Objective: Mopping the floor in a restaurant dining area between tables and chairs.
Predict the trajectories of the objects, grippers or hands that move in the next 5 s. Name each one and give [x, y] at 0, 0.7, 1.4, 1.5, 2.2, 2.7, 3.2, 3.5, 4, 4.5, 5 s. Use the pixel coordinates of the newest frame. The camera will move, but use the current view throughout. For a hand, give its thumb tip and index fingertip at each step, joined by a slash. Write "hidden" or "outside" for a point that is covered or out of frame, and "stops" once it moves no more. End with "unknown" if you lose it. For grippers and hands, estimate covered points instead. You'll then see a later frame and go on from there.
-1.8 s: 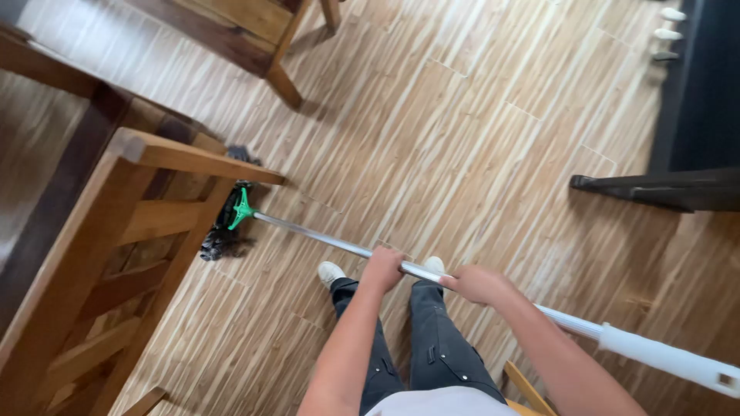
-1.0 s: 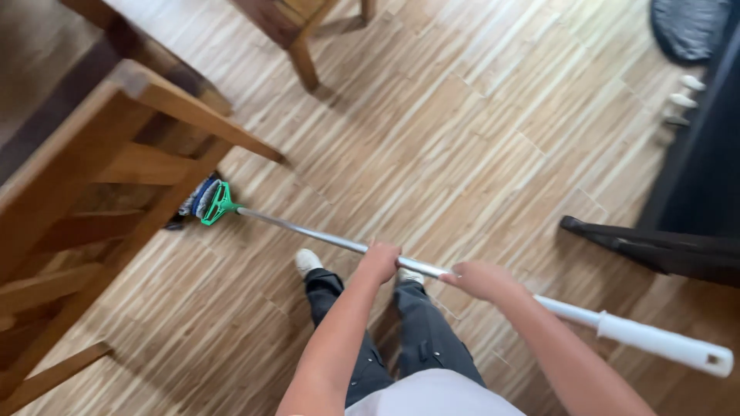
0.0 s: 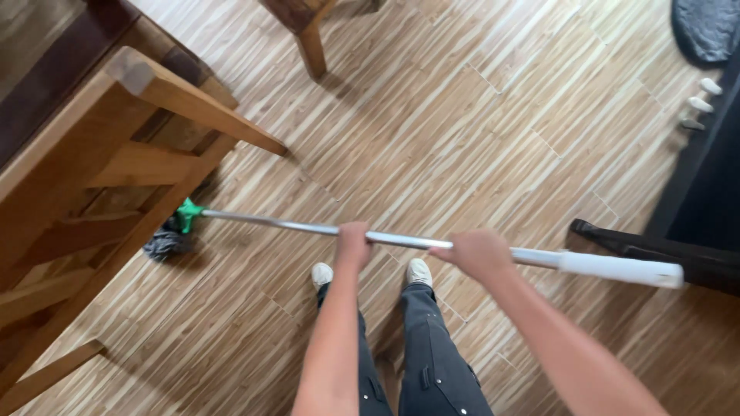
string mop with metal handle and green clamp: [326, 230] [257, 273] [470, 220] [449, 214] [211, 306] [155, 371] [216, 351] [269, 318] [160, 403] outside outside
left hand: [371, 236]/[368, 232] [306, 275]/[302, 268] [538, 225]/[536, 221] [517, 214]/[516, 207] [262, 285]/[255, 281] [217, 335]/[213, 336] [282, 301]/[278, 298] [325, 271]/[326, 267] [221, 342]/[222, 337] outside outside
right hand: [430, 254]/[463, 254] [366, 275]/[372, 267] [713, 212]/[721, 214] [677, 190]/[682, 198] [310, 248]/[313, 246] [245, 321]/[249, 302] [344, 282]/[352, 253] [404, 250]/[416, 221] [235, 367]/[243, 328] outside outside

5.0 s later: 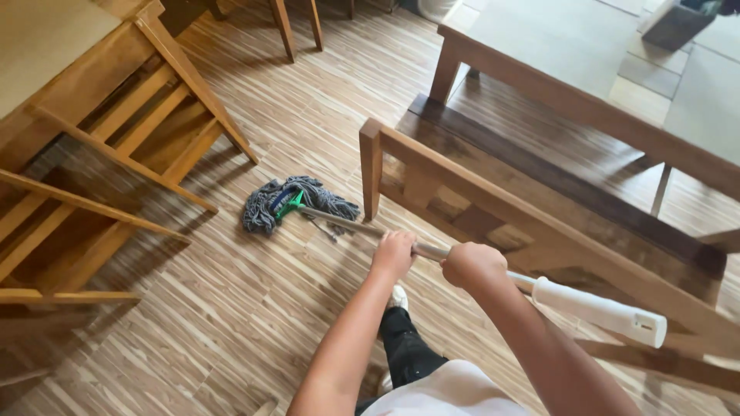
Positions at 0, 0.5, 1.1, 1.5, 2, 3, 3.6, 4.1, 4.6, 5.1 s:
string mop with metal handle and green clamp: [370, 230] [364, 163] [341, 160] [324, 197] [225, 298] [242, 194] [292, 82] [259, 181] [118, 319] [195, 252]
left hand: [415, 254]/[413, 243] [418, 177]/[410, 175] [401, 200]/[396, 195] [366, 249]/[361, 241] [233, 378]/[245, 371] [220, 251]/[227, 252] [292, 119]/[294, 122] [245, 227]/[250, 226] [22, 383]/[39, 387] [144, 303]/[155, 305]
right hand: [442, 265]/[459, 266] [449, 170]/[460, 171] [423, 172]/[453, 173] [374, 234]/[403, 249] outside [182, 266]/[184, 285] [263, 126]/[270, 135] [206, 249]/[212, 264] outside [66, 341]/[75, 348]

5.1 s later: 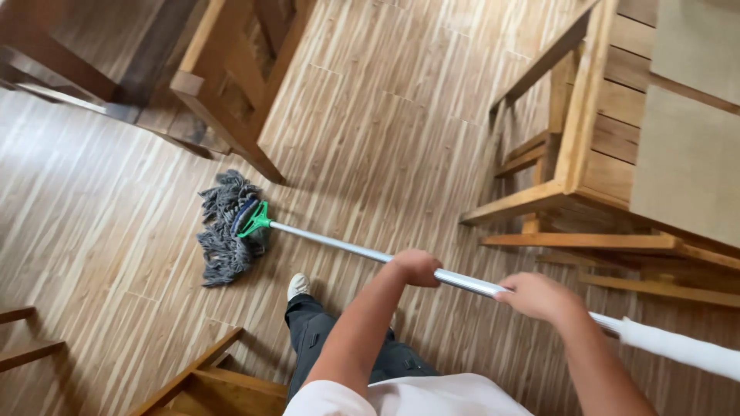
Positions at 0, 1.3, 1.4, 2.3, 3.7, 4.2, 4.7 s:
string mop with metal handle and green clamp: [377, 255] [162, 187] [200, 199] [285, 227] [279, 231] [272, 221] [115, 175]
left hand: [437, 283]/[435, 278] [229, 212]/[230, 189] [269, 216]/[265, 208] [346, 257]/[345, 248] [335, 262]/[340, 249] [327, 251]/[332, 238] [174, 205]/[175, 196]
right hand: [497, 296]/[498, 294] [252, 205]/[257, 192] [294, 220]/[297, 206] [377, 263]/[380, 249] [381, 276]/[373, 254] [362, 261]/[360, 246] [189, 210]/[187, 197]

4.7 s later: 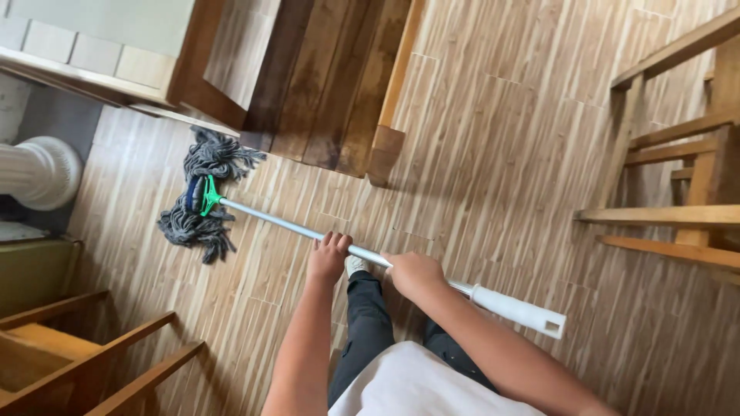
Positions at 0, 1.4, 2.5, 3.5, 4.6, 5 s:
string mop with metal handle and green clamp: [304, 231] [365, 249] [471, 257] [471, 283] [298, 223] [333, 228]
left hand: [349, 251]/[349, 242] [398, 266]/[398, 261] [532, 284]/[538, 270] [525, 313]/[532, 300] [340, 241]/[344, 233] [382, 245]/[385, 239]
right hand: [394, 271]/[383, 254] [447, 290]/[453, 293] [633, 311]/[641, 318] [632, 347]/[621, 341] [369, 262]/[373, 252] [428, 268]/[426, 247]

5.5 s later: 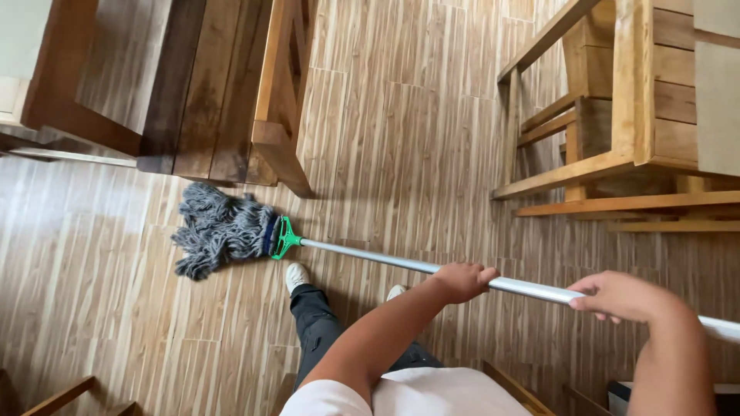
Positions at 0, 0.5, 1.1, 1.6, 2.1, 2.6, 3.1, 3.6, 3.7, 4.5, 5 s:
string mop with metal handle and green clamp: [419, 266] [288, 240] [175, 225] [344, 263] [286, 248] [34, 209] outside [155, 213] [200, 219] [80, 217] outside
left hand: [488, 290]/[493, 277] [348, 254]/[349, 249] [241, 237]/[229, 226] [404, 287]/[402, 282] [352, 266]/[352, 262] [127, 219]/[129, 214] [46, 201]/[50, 199] [232, 210]/[228, 209] [278, 217]/[273, 215] [172, 225]/[165, 220] [7, 216]/[12, 213]
right hand: [572, 306]/[565, 301] [394, 262]/[398, 259] [268, 245]/[288, 238] [463, 306]/[480, 314] [387, 277]/[403, 282] [115, 218]/[142, 215] [44, 206]/[63, 196] [251, 207]/[249, 187] [301, 219]/[298, 200] [151, 227]/[153, 210] outside

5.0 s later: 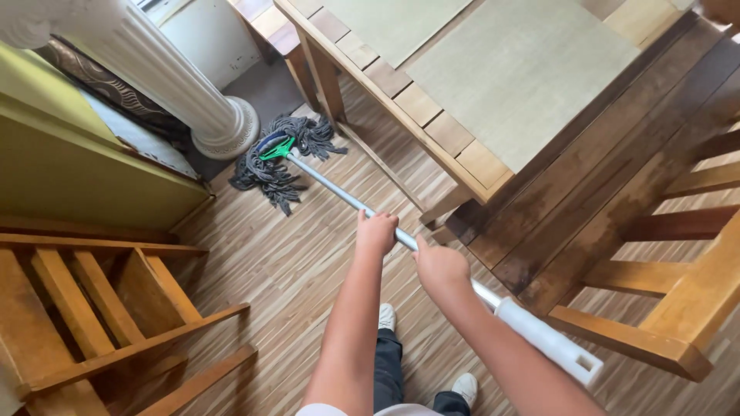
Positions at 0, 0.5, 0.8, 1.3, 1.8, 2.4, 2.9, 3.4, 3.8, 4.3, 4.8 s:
string mop with metal handle and green clamp: [353, 201] [440, 295] [567, 395] [543, 354] [352, 253] [377, 290] [589, 401] [563, 404] [402, 328] [351, 315] [508, 367]
left hand: [390, 231]/[392, 229] [479, 331]/[475, 327] outside [618, 408]/[606, 399] [409, 271]/[402, 269] [433, 308]/[429, 305] outside outside [464, 347]/[455, 341] [405, 325]/[399, 321] [583, 400]/[576, 385]
right hand: [415, 255]/[421, 240] [527, 375]/[523, 349] outside outside [431, 287]/[446, 284] [467, 326]/[474, 321] outside outside [504, 372]/[491, 350] [436, 354]/[427, 333] outside/[639, 401]

